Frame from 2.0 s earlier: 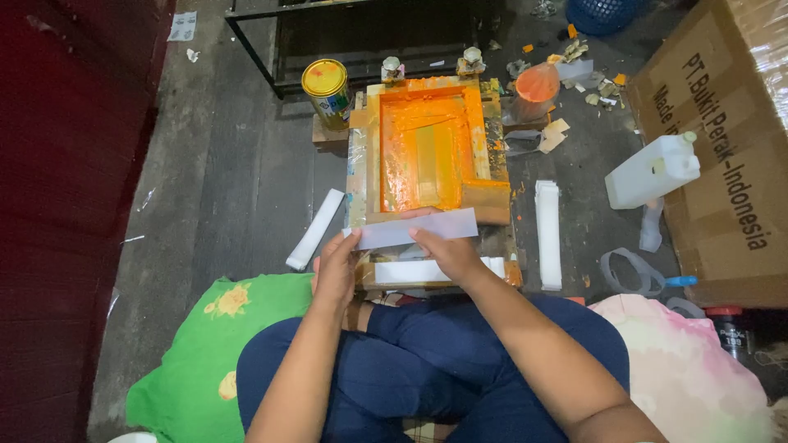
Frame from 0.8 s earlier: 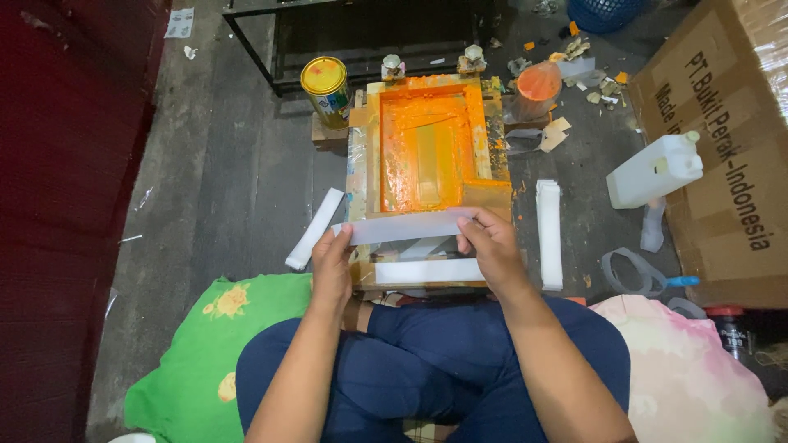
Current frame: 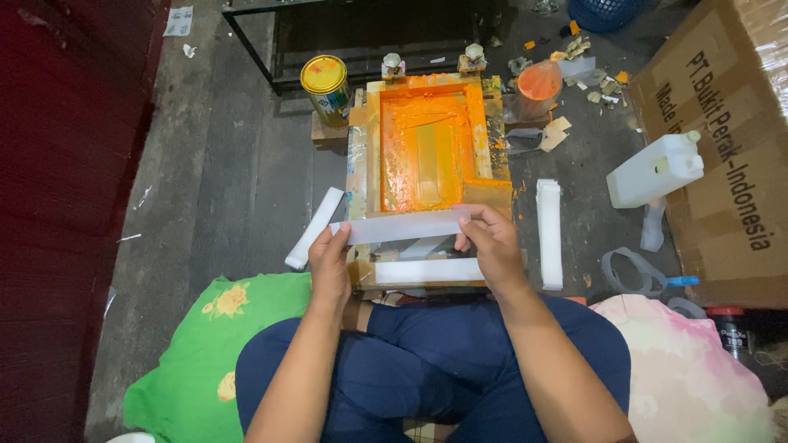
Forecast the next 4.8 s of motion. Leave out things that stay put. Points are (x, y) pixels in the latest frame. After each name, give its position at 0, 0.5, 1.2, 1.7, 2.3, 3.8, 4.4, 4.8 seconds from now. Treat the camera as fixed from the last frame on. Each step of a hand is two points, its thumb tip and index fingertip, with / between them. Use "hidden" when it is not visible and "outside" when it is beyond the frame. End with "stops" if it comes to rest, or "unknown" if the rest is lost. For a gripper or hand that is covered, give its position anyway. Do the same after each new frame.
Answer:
translucent white plastic strip: (401, 226) (401, 227) (401, 227) (402, 226) (402, 226) (352, 252) (349, 250) (374, 249)
left hand: (350, 222)/(353, 220) (350, 223)/(353, 226) (348, 223)/(350, 234) (348, 222)/(351, 235) (348, 223)/(351, 233) (398, 249)/(405, 229) (402, 249)/(409, 244) (389, 244)/(394, 239)
right hand: (464, 219)/(455, 209) (463, 220)/(457, 209) (464, 219)/(460, 210) (464, 219)/(460, 209) (465, 219)/(460, 210) (407, 254)/(405, 251) (404, 258)/(402, 260) (432, 253)/(430, 255)

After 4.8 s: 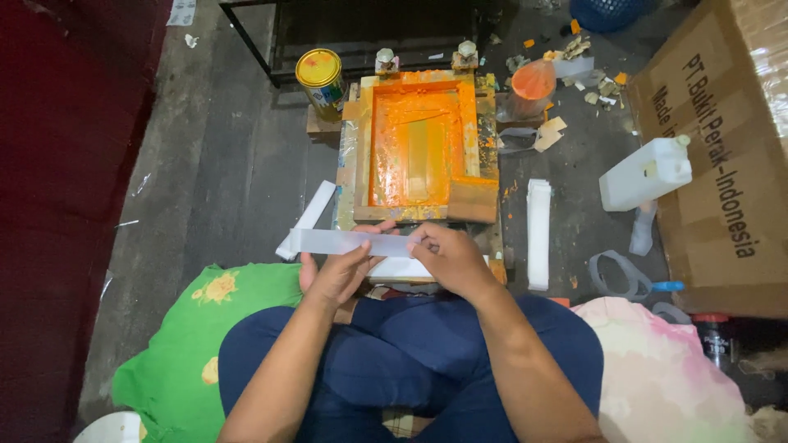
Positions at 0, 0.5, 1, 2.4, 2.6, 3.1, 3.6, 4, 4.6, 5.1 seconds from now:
translucent white plastic strip: (357, 244) (428, 234) (480, 219) (406, 217) (404, 218) (407, 221) (417, 217) (415, 219) (419, 223) (432, 234)
left hand: (372, 239)/(378, 234) (409, 235)/(410, 220) (444, 222)/(440, 207) (353, 229)/(348, 219) (351, 231)/(349, 222) (349, 232)/(347, 223) (357, 238)/(361, 219) (359, 232)/(356, 218) (359, 235)/(357, 222) (367, 241)/(366, 227)
right hand: (413, 249)/(412, 251) (495, 231)/(490, 232) (560, 212)/(550, 211) (471, 213)/(461, 212) (474, 214)/(460, 215) (469, 218)/(461, 215) (469, 208)/(483, 190) (465, 211)/(477, 194) (443, 223)/(446, 210) (405, 237)/(407, 221)

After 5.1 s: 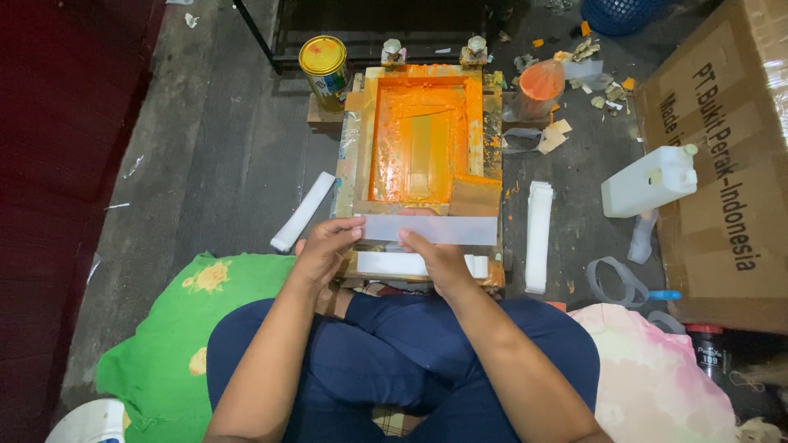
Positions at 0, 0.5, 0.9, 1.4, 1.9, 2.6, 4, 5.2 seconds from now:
translucent white plastic strip: (427, 229) (439, 236) (447, 240) (445, 238) (441, 238) (438, 237) (424, 237) (402, 237)
left hand: (360, 233)/(361, 219) (370, 243)/(375, 229) (374, 253)/(384, 234) (373, 256)/(387, 235) (372, 252)/(385, 236) (365, 241)/(373, 232) (359, 223)/(357, 237) (335, 207)/(340, 230)
right hand: (400, 231)/(403, 215) (390, 237)/(391, 221) (385, 244)/(382, 230) (387, 244)/(382, 229) (387, 242)/(381, 229) (389, 241)/(384, 225) stops

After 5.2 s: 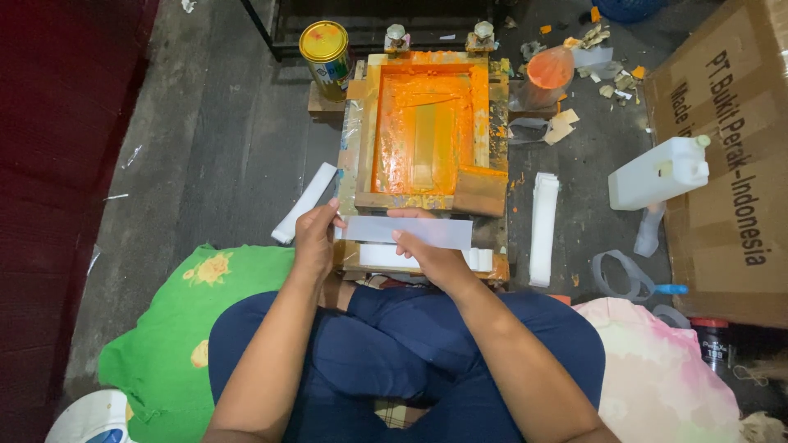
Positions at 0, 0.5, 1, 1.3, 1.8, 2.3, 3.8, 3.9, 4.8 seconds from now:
translucent white plastic strip: (404, 230) (394, 229) (390, 228) (391, 225) (389, 220) (390, 217) stops
left hand: (336, 199)/(341, 223) (326, 197)/(333, 222) stops
right hand: (394, 233)/(390, 216) (396, 233)/(392, 215) (397, 231)/(393, 213) (403, 227)/(399, 209) (413, 220)/(411, 204) (425, 212)/(423, 200) (443, 204)/(438, 193) (444, 204)/(440, 193) (449, 202)/(444, 191)

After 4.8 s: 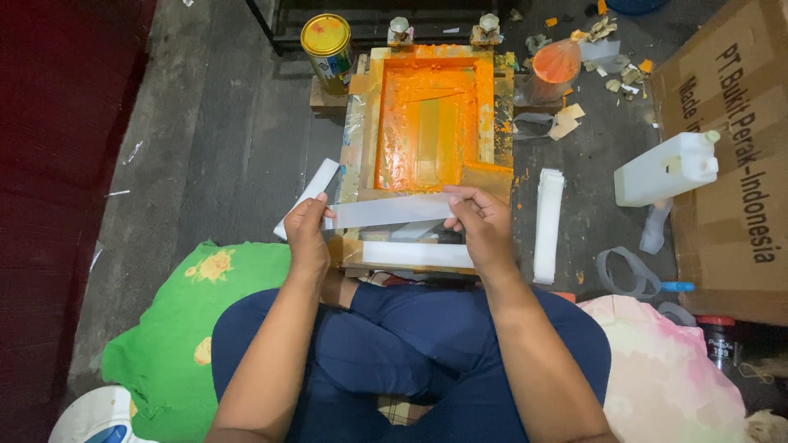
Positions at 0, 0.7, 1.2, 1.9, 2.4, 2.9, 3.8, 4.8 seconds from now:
translucent white plastic strip: (393, 210) (392, 201) (372, 207) (351, 227) (357, 229) (361, 227) (381, 223) (398, 219)
left hand: (323, 194)/(329, 216) (314, 196)/(314, 174) (333, 210)/(346, 176) (384, 229)/(393, 222) (384, 224)/(392, 221) (380, 222)/(390, 214) (378, 220)/(389, 207) (378, 221)/(388, 205)
right hand: (453, 199)/(448, 187) (456, 196)/(451, 181) (432, 211)/(424, 197) (398, 238)/(394, 230) (405, 233)/(401, 233) (416, 228)/(411, 228) (438, 211)/(439, 215) (457, 203)/(460, 207)

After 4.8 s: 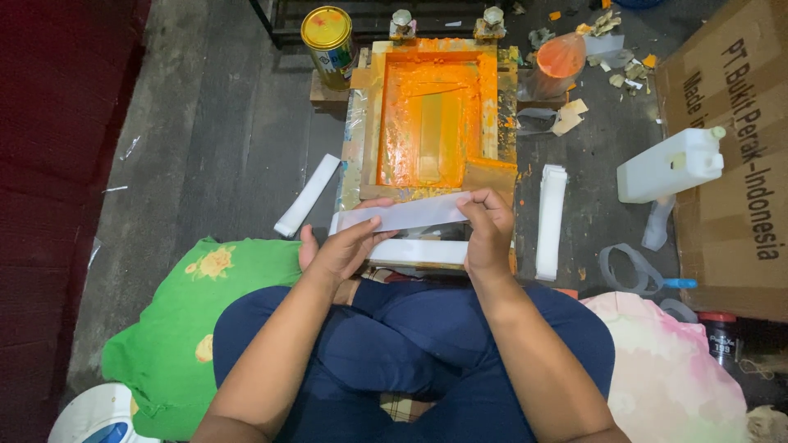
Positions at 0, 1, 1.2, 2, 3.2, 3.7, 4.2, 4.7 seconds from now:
translucent white plastic strip: (401, 215) (413, 214) (415, 212) (417, 210) (418, 210) (424, 206) (372, 212) (325, 213)
left hand: (381, 217)/(391, 201) (383, 216)/(392, 200) (384, 216)/(393, 200) (382, 215)/(390, 197) (382, 214)/(390, 198) (378, 216)/(381, 196) (320, 221)/(326, 206) (285, 216)/(285, 203)
right hand: (461, 200)/(465, 203) (476, 197)/(477, 203) (477, 197)/(479, 203) (479, 195)/(479, 202) (480, 193)/(481, 200) (489, 189)/(489, 195) (427, 214)/(427, 207) (377, 228)/(372, 227)

